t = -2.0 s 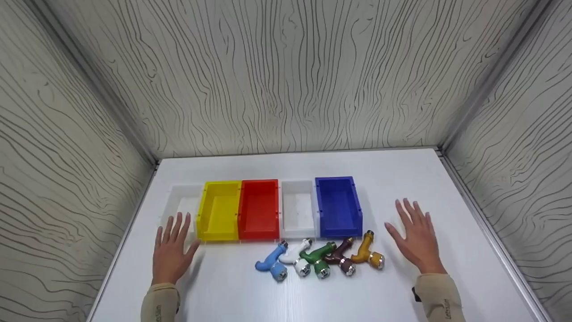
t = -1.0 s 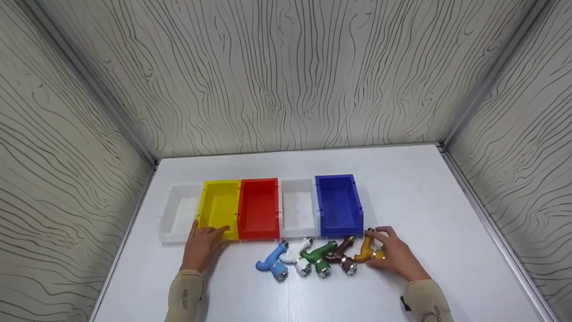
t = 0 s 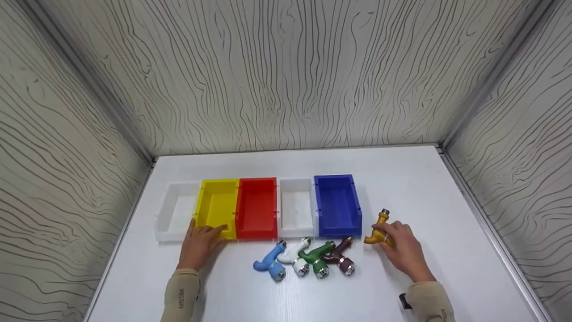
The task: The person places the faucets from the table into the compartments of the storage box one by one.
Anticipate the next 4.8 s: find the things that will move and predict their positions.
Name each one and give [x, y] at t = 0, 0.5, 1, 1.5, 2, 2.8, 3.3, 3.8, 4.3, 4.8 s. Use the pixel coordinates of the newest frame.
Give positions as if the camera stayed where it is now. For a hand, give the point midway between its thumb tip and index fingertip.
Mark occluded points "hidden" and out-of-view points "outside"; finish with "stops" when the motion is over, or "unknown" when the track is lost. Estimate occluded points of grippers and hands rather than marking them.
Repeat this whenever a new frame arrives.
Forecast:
yellow faucet: [380, 232] [372, 218] [360, 202] [345, 193] [336, 191] [335, 193] stops
right hand: [382, 243] [374, 230] [362, 214] [349, 204] [341, 201] [339, 204] stops

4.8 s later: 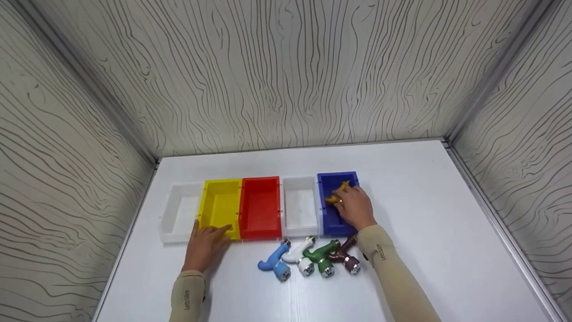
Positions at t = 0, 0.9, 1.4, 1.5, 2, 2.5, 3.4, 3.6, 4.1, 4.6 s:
right hand: [340, 205] [341, 207] [342, 209] [342, 209] [343, 210] [341, 207] [348, 244] [349, 259] [347, 269] [347, 267]

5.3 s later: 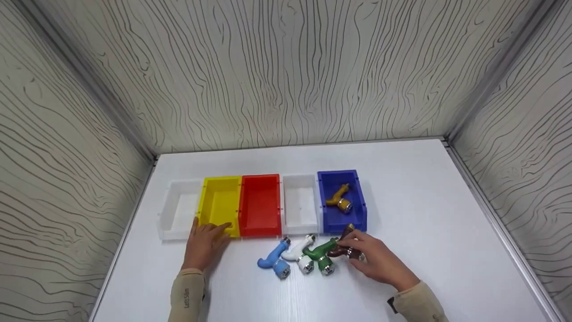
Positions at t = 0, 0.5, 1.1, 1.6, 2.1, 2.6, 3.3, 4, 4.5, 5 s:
brown faucet: [345, 247] [337, 231] [321, 202] [308, 194] [301, 192] [300, 192] stops
right hand: [350, 260] [346, 246] [329, 218] [317, 209] [308, 206] [304, 206] [303, 208] [302, 210] [305, 211] [307, 212]

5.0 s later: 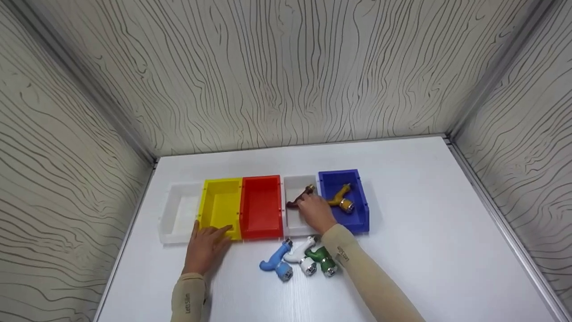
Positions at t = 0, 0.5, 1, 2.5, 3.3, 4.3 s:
green faucet: [322, 258] [322, 258] [322, 258] [319, 257] [320, 256] [297, 213]
right hand: [309, 213] [312, 214] [311, 214] [322, 269] [326, 264] [302, 232]

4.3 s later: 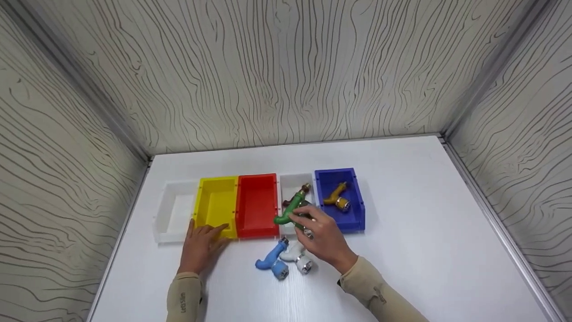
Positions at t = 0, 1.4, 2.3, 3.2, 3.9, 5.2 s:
green faucet: [293, 212] [264, 191] [259, 191] [260, 192] [257, 195] [255, 203]
right hand: [298, 230] [270, 208] [264, 208] stops

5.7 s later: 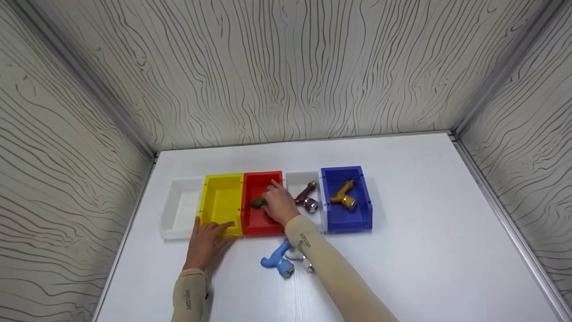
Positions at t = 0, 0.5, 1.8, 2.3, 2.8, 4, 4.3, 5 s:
green faucet: [259, 201] [259, 202] [257, 204] [257, 204] [274, 202] stops
multicolored five-compartment storage box: [264, 204] [264, 204] [264, 204] [264, 204] [264, 204] [274, 204] [285, 203] [302, 201]
left hand: [242, 238] [243, 237] [242, 238] [242, 238] [242, 238] [253, 238] [263, 237] [277, 234]
right hand: [268, 210] [269, 211] [274, 211] [274, 213] [277, 205] [342, 194] [348, 186] [362, 187]

